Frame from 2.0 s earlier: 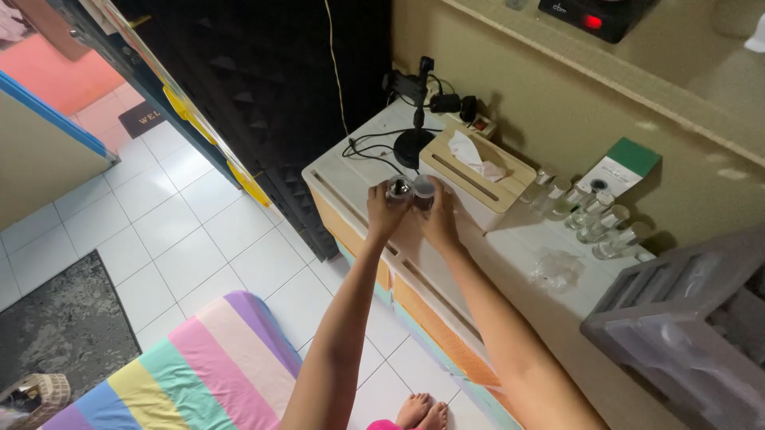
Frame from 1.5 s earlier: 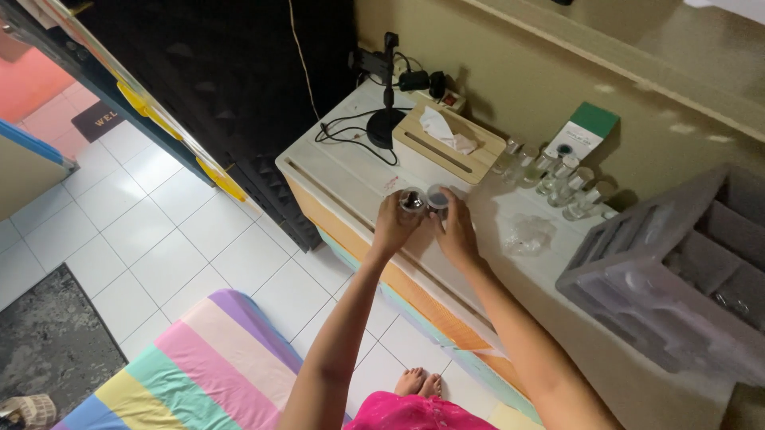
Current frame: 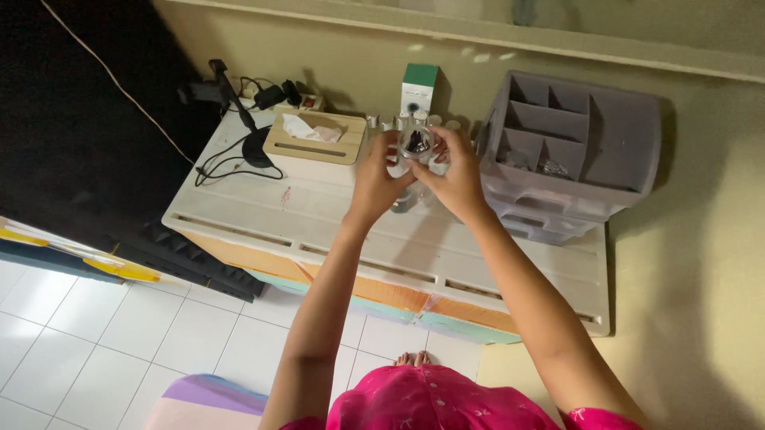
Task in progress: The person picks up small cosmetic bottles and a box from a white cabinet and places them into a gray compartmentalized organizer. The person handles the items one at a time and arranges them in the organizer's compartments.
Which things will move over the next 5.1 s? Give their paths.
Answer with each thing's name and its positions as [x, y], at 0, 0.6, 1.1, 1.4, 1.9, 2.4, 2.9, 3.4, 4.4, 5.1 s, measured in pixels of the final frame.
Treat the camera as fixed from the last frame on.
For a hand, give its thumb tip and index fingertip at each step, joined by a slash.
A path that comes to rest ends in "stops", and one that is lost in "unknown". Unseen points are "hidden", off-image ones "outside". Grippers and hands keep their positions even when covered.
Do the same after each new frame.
clear jar with dark contents: [416, 142] [475, 96] [533, 70] [542, 72] [541, 72] [536, 75] [533, 81] stops
left hand: [420, 167]/[398, 135] [477, 118]/[464, 86] [534, 83]/[534, 53] [545, 79]/[536, 61] [543, 80]/[533, 58] [535, 89]/[529, 69] [529, 94]/[530, 63] [522, 103]/[532, 67] [502, 104]/[499, 75] [391, 163]/[395, 160]
right hand: [410, 165]/[433, 129] [472, 115]/[494, 82] [536, 72]/[550, 66] [547, 74]/[556, 66] [548, 73]/[558, 85] [540, 84]/[565, 70] [538, 92]/[557, 70] [536, 96]/[550, 81] [538, 88]/[555, 67] [416, 184]/[409, 165]

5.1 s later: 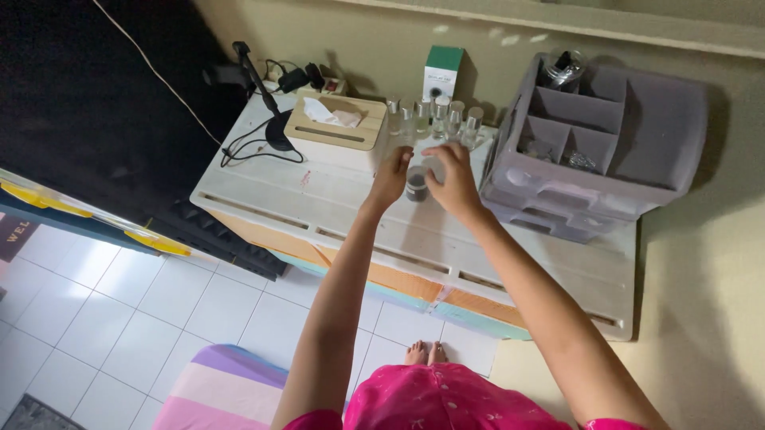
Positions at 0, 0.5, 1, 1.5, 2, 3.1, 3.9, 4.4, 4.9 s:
small jar with gray lid: [416, 184] [414, 183] [415, 183] [415, 186] [417, 178] [467, 80] [645, 56] [621, 59] [618, 68]
left hand: [407, 150]/[412, 146] [424, 200]/[408, 176] [417, 202]/[406, 178] [418, 203]/[407, 180] [421, 194]/[407, 172] [474, 110]/[453, 82] [642, 69]/[624, 51] [631, 62]/[626, 36] [620, 80]/[618, 60]
right hand: [429, 171]/[423, 152] [424, 204]/[431, 178] [421, 211]/[423, 183] [418, 211]/[430, 178] [420, 199]/[429, 172] [462, 120]/[486, 77] [623, 88]/[661, 50] [612, 90]/[657, 49] [610, 89]/[635, 60]

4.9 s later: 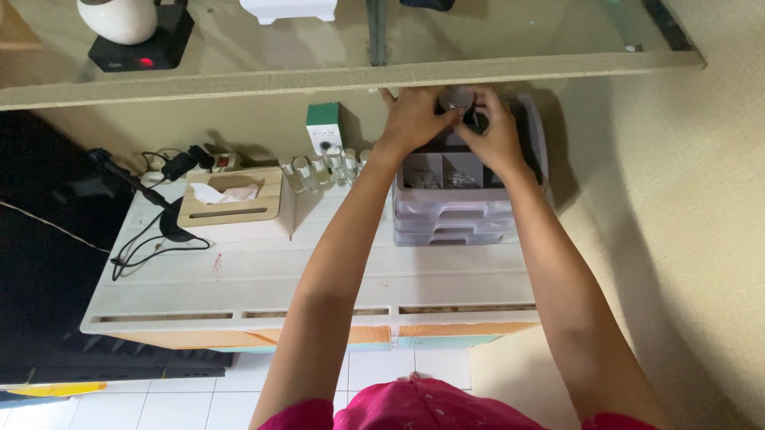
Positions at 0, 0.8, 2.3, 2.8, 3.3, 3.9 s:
left hand: [459, 111]/[454, 94] [401, 126]/[397, 99] [306, 222]/[291, 207] [277, 216]/[267, 204] [362, 182]/[354, 158] [367, 174]/[355, 159]
right hand: [455, 119]/[464, 92] [458, 127]/[462, 100] [351, 206]/[365, 183] [355, 188]/[378, 165] [358, 184]/[375, 167] [371, 174]/[382, 165]

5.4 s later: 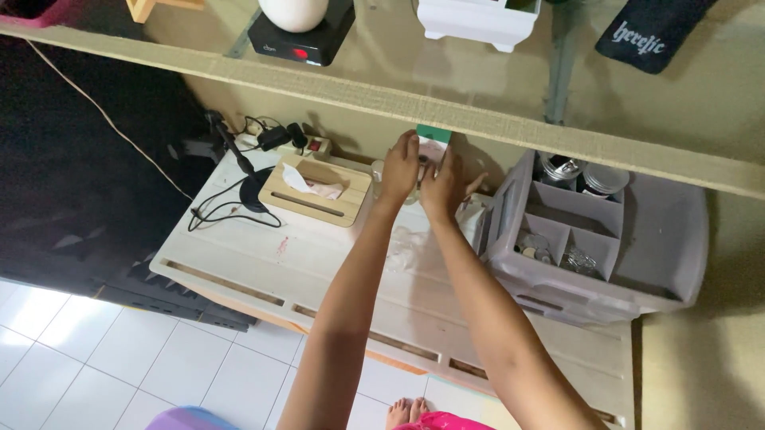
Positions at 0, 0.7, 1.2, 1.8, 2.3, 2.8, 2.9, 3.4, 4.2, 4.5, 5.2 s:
green and white fan box: [432, 148] [425, 137] [421, 153] [455, 216] [592, 256] [756, 291] outside outside [717, 215] [704, 202] [696, 195]
left hand: [415, 134]/[415, 131] [403, 128]/[401, 106] [395, 158]/[404, 122] [433, 241]/[431, 198] [564, 303]/[593, 254] [691, 323]/[755, 286] [705, 318]/[763, 292] [708, 281]/outside [684, 238]/[701, 193] [644, 224]/[670, 190] [639, 220]/[655, 179]
right hand: [430, 163]/[446, 146] [436, 149]/[451, 121] [440, 165]/[453, 133] [473, 244]/[493, 209] [624, 301]/[655, 264] outside outside outside [720, 255]/outside [684, 239]/outside [678, 234]/outside

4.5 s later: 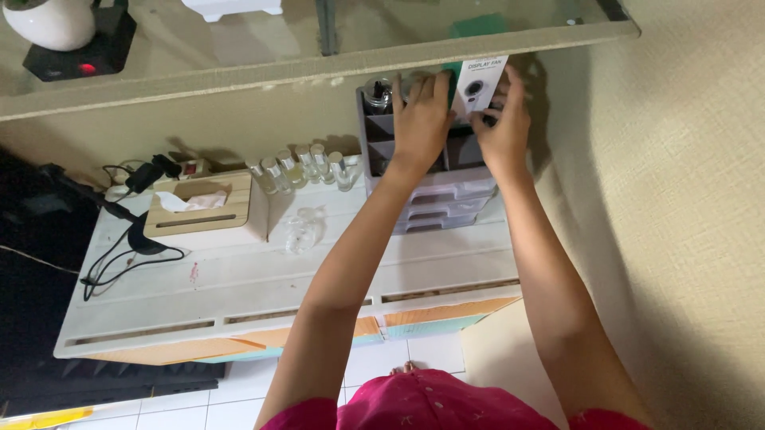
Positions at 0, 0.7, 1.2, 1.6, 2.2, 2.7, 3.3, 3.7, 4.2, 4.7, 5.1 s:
glass perfume bottle with silver cap: [339, 171] [339, 171] [339, 171] [339, 171] [339, 171] [337, 174] [339, 177] [340, 183] [328, 182] [311, 164] [299, 146]
left hand: [448, 114]/[443, 79] [446, 113]/[434, 76] [411, 127]/[402, 108] [306, 148]/[296, 135] [321, 208]/[315, 195] [335, 195]/[323, 182] [336, 193]/[330, 180] [334, 193]/[334, 185] [329, 200]/[319, 186] [314, 183]/[304, 168] [304, 172]/[290, 155]
right hand: [474, 113]/[507, 68] [473, 112]/[506, 69] [460, 135]/[475, 114] [351, 157]/[348, 147] [327, 200]/[330, 172] [337, 191]/[348, 167] [330, 192]/[341, 174] [327, 192]/[338, 174] [317, 191]/[327, 174] [304, 178]/[315, 162] [291, 163]/[301, 145]

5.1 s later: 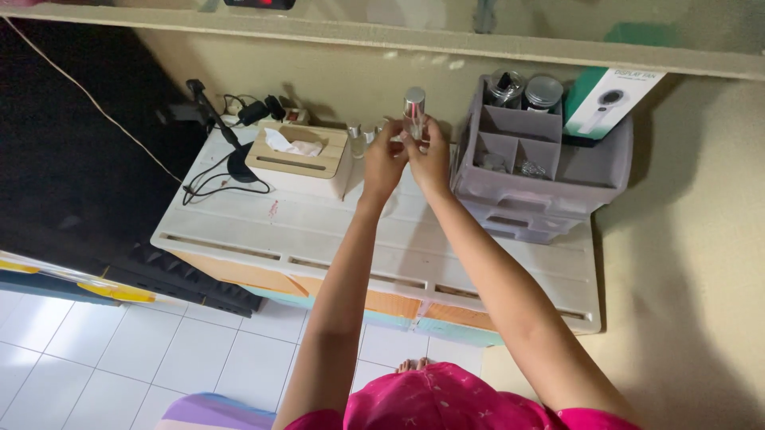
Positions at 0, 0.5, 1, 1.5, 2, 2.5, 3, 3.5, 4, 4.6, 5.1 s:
glass perfume bottle with silver cap: [414, 115] [440, 92] [553, 91] [630, 108] [599, 110] [599, 108] [598, 108] [592, 115] stops
left hand: [412, 141]/[405, 121] [438, 128]/[428, 105] [538, 133]/[528, 109] [604, 148]/[591, 131] [573, 154]/[573, 115] [573, 136]/[568, 116] [569, 133]/[565, 118] [559, 138]/[557, 118] [472, 118]/[462, 101] [409, 181]/[403, 164] [405, 175]/[399, 159]
right hand: [402, 129]/[415, 114] [419, 114]/[434, 96] [524, 121]/[549, 107] [602, 128]/[628, 116] [577, 136]/[592, 125] [572, 138]/[596, 126] [571, 139]/[597, 123] [575, 145]/[597, 123] [510, 137]/[527, 121] [407, 178]/[417, 158] [404, 167]/[427, 144]

